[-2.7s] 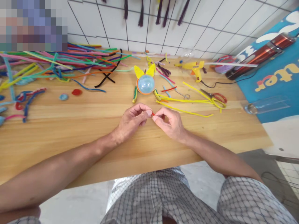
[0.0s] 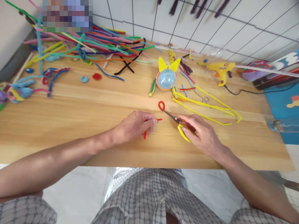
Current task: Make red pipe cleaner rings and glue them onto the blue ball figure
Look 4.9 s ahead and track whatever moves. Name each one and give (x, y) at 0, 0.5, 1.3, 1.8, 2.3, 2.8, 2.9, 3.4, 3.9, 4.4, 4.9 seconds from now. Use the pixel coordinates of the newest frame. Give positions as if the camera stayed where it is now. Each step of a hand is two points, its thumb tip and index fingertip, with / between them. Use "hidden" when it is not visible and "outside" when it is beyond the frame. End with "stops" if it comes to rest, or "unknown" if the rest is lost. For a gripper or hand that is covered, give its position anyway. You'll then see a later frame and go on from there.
red pipe cleaner: (149, 125) (142, 140) (135, 163) (135, 163) (135, 164) (135, 163) (134, 163) (132, 156) (160, 127) (169, 121) (172, 112)
scissors with red and yellow handles: (182, 124) (179, 137) (154, 160) (152, 159) (153, 158) (153, 158) (153, 158) (163, 151) (188, 119) (203, 118) (203, 118)
left hand: (156, 121)/(152, 132) (146, 134)/(142, 140) (131, 154)/(131, 160) (132, 153)/(132, 160) (132, 153)/(132, 160) (131, 153)/(131, 160) (131, 154)/(131, 160) (132, 151)/(134, 146) (170, 115)/(161, 118) (183, 112)/(172, 116) (179, 113)/(169, 116)
right hand: (182, 127)/(175, 116) (180, 141)/(173, 130) (162, 165)/(151, 155) (159, 164)/(150, 155) (160, 165)/(150, 155) (159, 165)/(150, 155) (159, 165)/(149, 155) (168, 155)/(157, 145) (185, 119)/(180, 113) (175, 109)/(177, 110) (177, 107)/(177, 109)

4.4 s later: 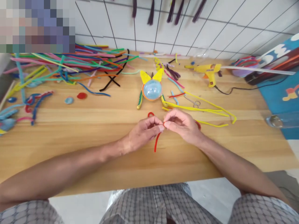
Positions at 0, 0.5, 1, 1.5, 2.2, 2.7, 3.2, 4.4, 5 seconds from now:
red pipe cleaner: (158, 136) (160, 125) (165, 133) (164, 120) (165, 121) (164, 125) (163, 126) (165, 130) (164, 120)
left hand: (169, 127)/(161, 129) (166, 127)/(158, 130) (165, 121)/(157, 123) (158, 113)/(152, 115) (162, 118)/(155, 120) (164, 122)/(157, 124) (164, 123)/(159, 123) (167, 127)/(160, 125) (162, 120)/(158, 120)
right hand: (162, 123)/(165, 123) (164, 120)/(166, 120) (164, 120)/(165, 116) (165, 121)/(163, 120) (171, 115)/(166, 116) (167, 117)/(170, 114) (165, 122)/(160, 121) (168, 124)/(164, 126) (164, 122)/(163, 115)

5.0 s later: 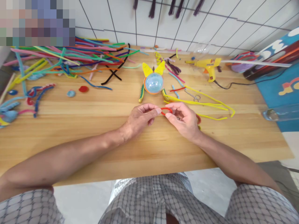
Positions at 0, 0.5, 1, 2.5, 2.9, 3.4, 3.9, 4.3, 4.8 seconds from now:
red pipe cleaner: (166, 111) (167, 112) (167, 113) (167, 118) (165, 122) (166, 124) (165, 123) (164, 122) (163, 124)
left hand: (164, 111)/(159, 112) (166, 111)/(160, 114) (166, 113)/(162, 115) (166, 114)/(158, 114) (167, 116)/(162, 114) (168, 119)/(163, 114) (167, 118)/(161, 114) (167, 117)/(161, 114) (166, 115)/(161, 114)
right hand: (165, 114)/(165, 108) (163, 115)/(163, 109) (163, 114)/(164, 113) (212, 78)/(208, 91) (204, 99)/(205, 100) (192, 118)/(191, 116) (191, 107)/(192, 104) (208, 84)/(215, 80) (207, 73)/(213, 70)

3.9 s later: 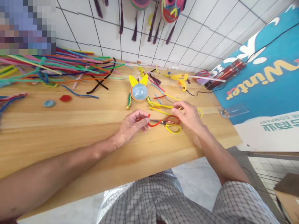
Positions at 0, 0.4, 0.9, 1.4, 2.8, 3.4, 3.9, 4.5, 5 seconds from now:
yellow hot glue gun: (180, 78) (180, 78) (180, 78) (180, 78) (178, 79) (178, 79) (178, 79) (178, 78) (182, 90)
left hand: (153, 120)/(148, 118) (153, 119)/(148, 118) (153, 117)/(148, 117) (153, 118)/(149, 120) (152, 119)/(148, 120) (154, 121)/(149, 121) (152, 117)/(147, 124) (154, 120)/(147, 124) (152, 117)/(145, 122)
right hand: (172, 111)/(172, 108) (182, 93)/(187, 89) (181, 84)/(185, 82) (179, 86)/(182, 83) (157, 116)/(159, 117) (156, 117)/(158, 117) (165, 108)/(165, 110) (179, 85)/(180, 81) (172, 99)/(178, 97)

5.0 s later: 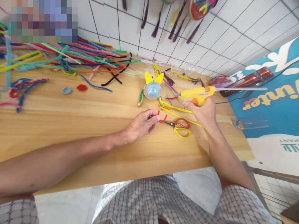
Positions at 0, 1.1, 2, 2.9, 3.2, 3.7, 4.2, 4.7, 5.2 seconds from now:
yellow hot glue gun: (198, 94) (183, 105) stops
right hand: (185, 101)/(191, 100) (180, 112)/(185, 114) stops

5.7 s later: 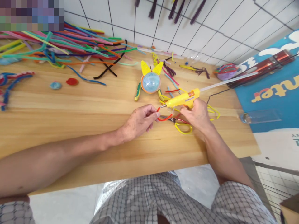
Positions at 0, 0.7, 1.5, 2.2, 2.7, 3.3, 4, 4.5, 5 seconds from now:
red pipe cleaner: (161, 120) (159, 115) (159, 114) (159, 115) (159, 115) (159, 115) (159, 115) (161, 117) (161, 118)
yellow hot glue gun: (185, 99) (194, 96) (191, 96) (191, 96) (190, 96) (191, 95) (191, 96) (188, 98) (185, 100)
left hand: (161, 114)/(155, 118) (159, 109)/(153, 113) (159, 110)/(153, 113) (159, 110)/(153, 113) (161, 111)/(154, 114) (161, 109)/(153, 113) (161, 111)/(154, 114) (163, 113)/(155, 116) (163, 114)/(156, 118)
right hand: (182, 108)/(185, 107) (189, 105)/(193, 105) (189, 105)/(193, 105) (189, 105)/(194, 105) (187, 105)/(191, 105) (189, 105)/(193, 105) (187, 106)/(191, 105) (184, 107)/(188, 108) (184, 108)/(187, 109)

